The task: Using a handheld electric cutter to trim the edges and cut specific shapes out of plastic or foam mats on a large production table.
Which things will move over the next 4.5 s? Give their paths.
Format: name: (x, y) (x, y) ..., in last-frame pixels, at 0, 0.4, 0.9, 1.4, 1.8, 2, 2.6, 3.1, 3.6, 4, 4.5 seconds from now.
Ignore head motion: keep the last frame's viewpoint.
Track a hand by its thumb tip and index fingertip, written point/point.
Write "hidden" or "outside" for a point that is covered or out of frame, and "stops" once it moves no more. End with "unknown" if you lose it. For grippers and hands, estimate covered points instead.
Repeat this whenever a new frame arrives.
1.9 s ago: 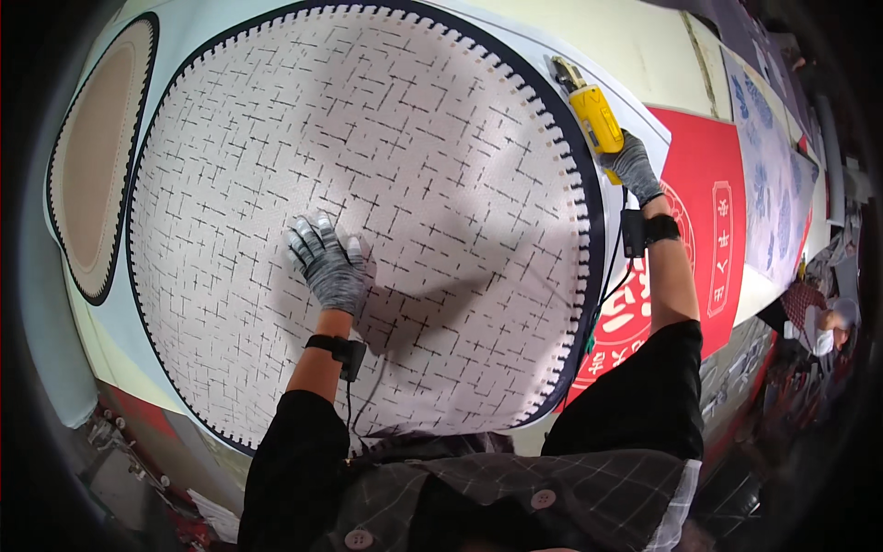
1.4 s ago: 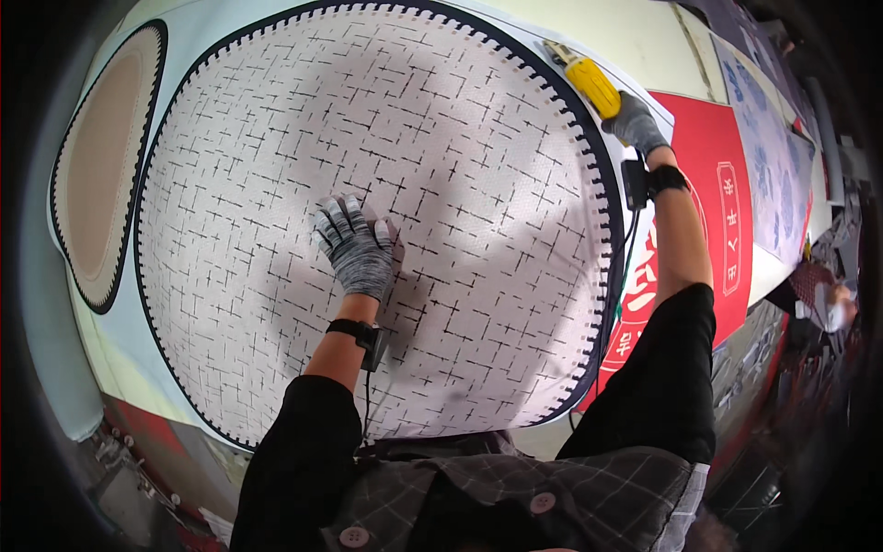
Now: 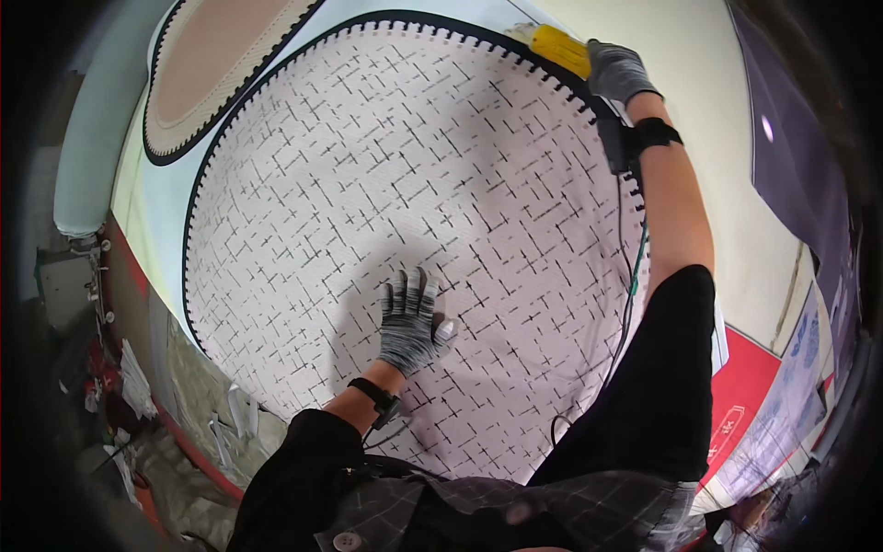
yellow electric cutter: (560, 50) (701, 174) outside (282, 504) (246, 430) (243, 406) (216, 358) (200, 288) (209, 216) (217, 175) (242, 118)
right hand: (591, 76)/(591, 57) (685, 224)/(698, 203) outside (279, 525)/(290, 503) (250, 453)/(254, 435) (245, 436)/(258, 419) (214, 383)/(224, 372) (193, 310)/(205, 303) (198, 235)/(209, 231) (204, 191)/(215, 189) (228, 128)/(239, 130)

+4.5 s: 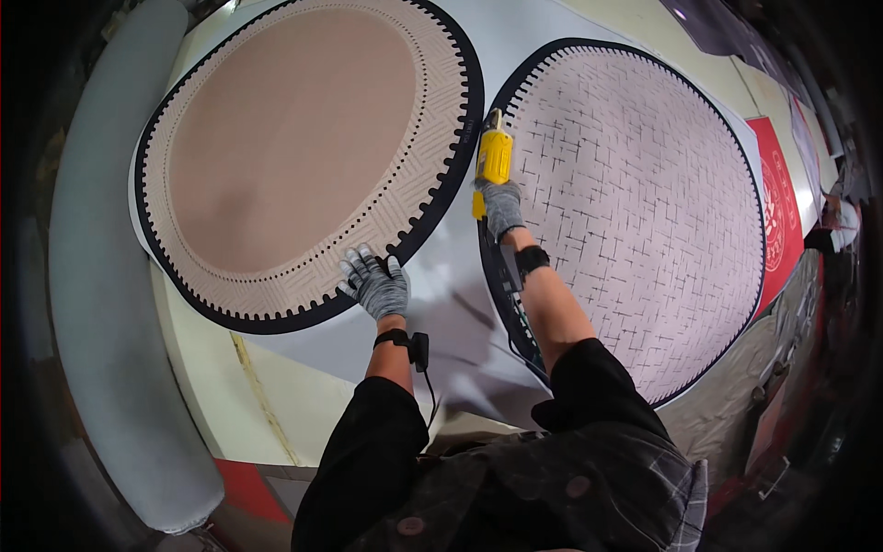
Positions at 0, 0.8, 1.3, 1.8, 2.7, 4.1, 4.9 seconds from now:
yellow electric cutter: (493, 157) (520, 71) (576, 46) (610, 39) (720, 113) (661, 516) (642, 520)
left hand: (391, 260)/(360, 248) (385, 268)/(355, 254) (386, 269)/(357, 254) (376, 273)/(349, 261) (354, 284)/(333, 269) (555, 323)/(539, 304) (582, 389)/(591, 363)
right hand: (472, 178)/(482, 176) (500, 69)/(511, 73) (552, 37)/(555, 40) (596, 33)/(591, 33) (712, 110)/(713, 109) (644, 521)/(649, 499) (636, 511)/(637, 493)

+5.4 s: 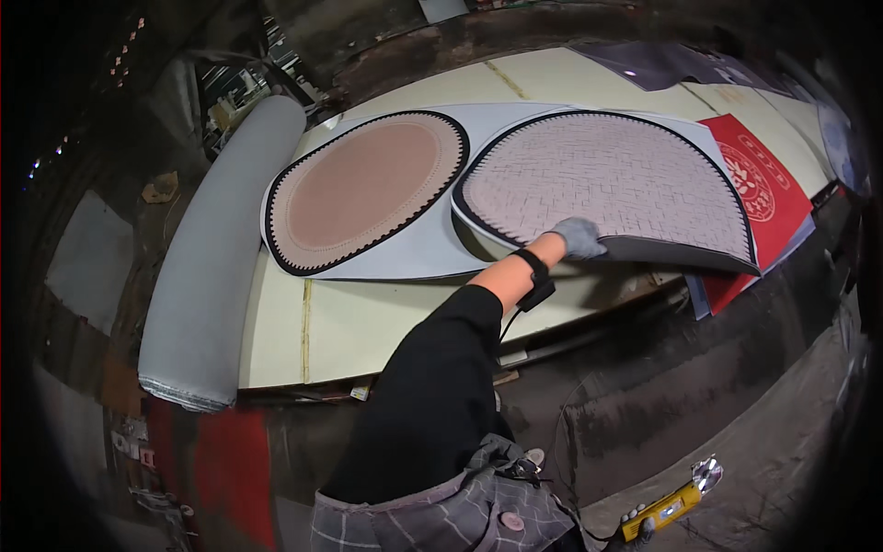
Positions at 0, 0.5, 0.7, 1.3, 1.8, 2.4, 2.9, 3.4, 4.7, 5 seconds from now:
yellow electric cutter: (669, 508) outside outside (580, 320) (504, 211) (517, 194) (539, 175) (562, 153) (656, 354) (704, 342)
round crosshatch mat with black border: (610, 186) (645, 278) (632, 251) stops
pale blue mat offcut strip: hidden (699, 149) (667, 130) stops
left hand: (611, 258)/(593, 250) (699, 391)/(701, 381) (574, 307)/(564, 295) (469, 286)/(449, 271) (475, 260)/(465, 243) (475, 263)/(467, 245) (472, 263)/(464, 246) (471, 264)/(463, 248) (539, 266)/(526, 254) (590, 287)/(566, 267)
right hand: (652, 513)/(656, 497) outside outside/(654, 546) (568, 349)/(570, 343) (492, 227)/(499, 226) (502, 202)/(508, 204) (526, 177)/(532, 181) (551, 159)/(555, 161) (646, 366)/(639, 360) (702, 361)/(689, 353)

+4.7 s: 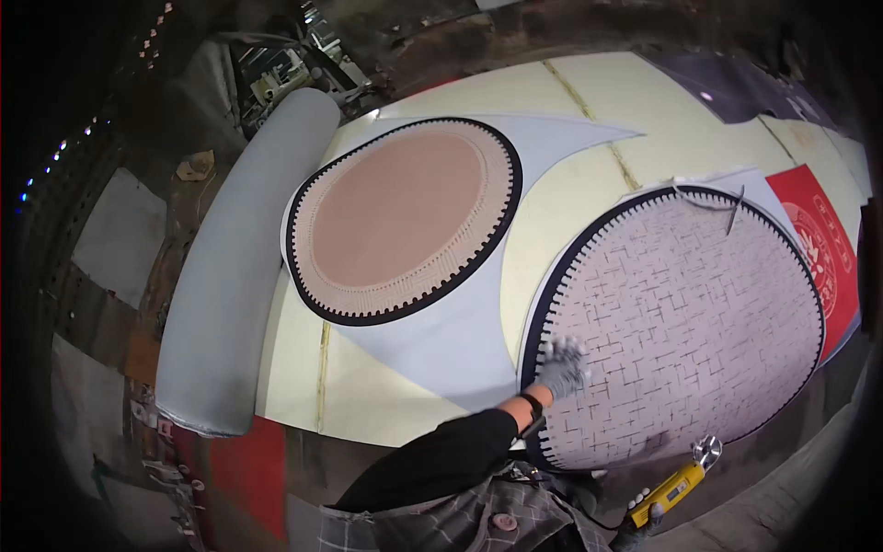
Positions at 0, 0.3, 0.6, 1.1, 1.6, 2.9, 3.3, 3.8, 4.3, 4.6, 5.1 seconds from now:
yellow electric cutter: (673, 490) (723, 485) (761, 492) (782, 463) (809, 425) (812, 436) (816, 432) hidden hidden hidden (765, 537)
pale blue mat offcut strip: (745, 182) (745, 182) (745, 182) (745, 182) (745, 182) (755, 196) (750, 192) (828, 241) (806, 267) (764, 283) hidden
left hand: (586, 363)/(575, 339) (635, 394)/(616, 363) (631, 396)/(609, 357) (616, 393)/(597, 361) (723, 253)/(709, 232) (724, 250)/(715, 239) (648, 308)/(645, 302) (840, 343)/(830, 338) (722, 397)/(719, 392) (682, 400)/(675, 398) unknown
right hand: (659, 503)/(657, 488) (711, 506)/(706, 490) (744, 508)/(745, 490) (774, 482)/(767, 467) (807, 435)/(795, 436) (811, 446)/(801, 449) (814, 444)/(806, 443) unknown

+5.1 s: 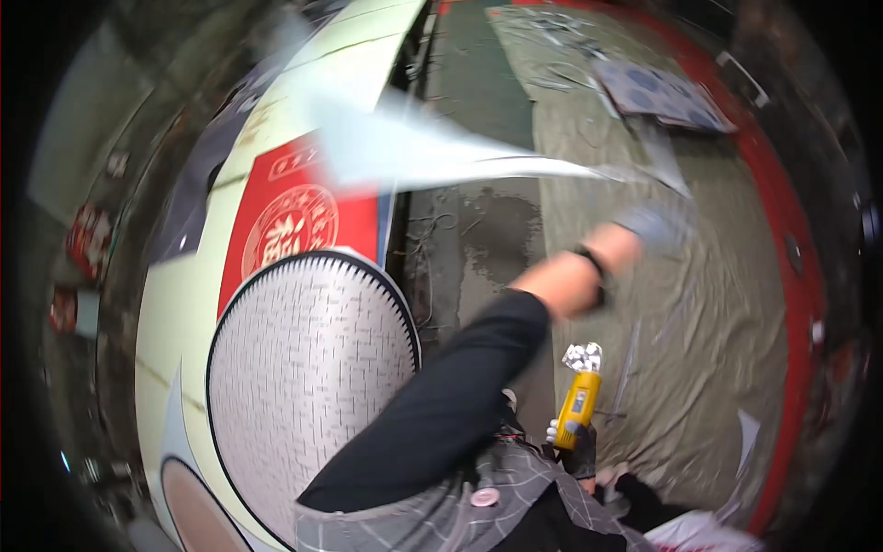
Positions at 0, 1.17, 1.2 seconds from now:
yellow electric cutter: (578, 403) (443, 421) (445, 425)
round crosshatch mat with black border: (310, 379) (323, 399) (327, 394)
pale blue mat offcut strip: (421, 155) (448, 454) (448, 454)
left hand: (669, 272)/(669, 263) outside outside
right hand: (576, 428)/(572, 420) (467, 440)/(471, 431) (465, 445)/(470, 434)

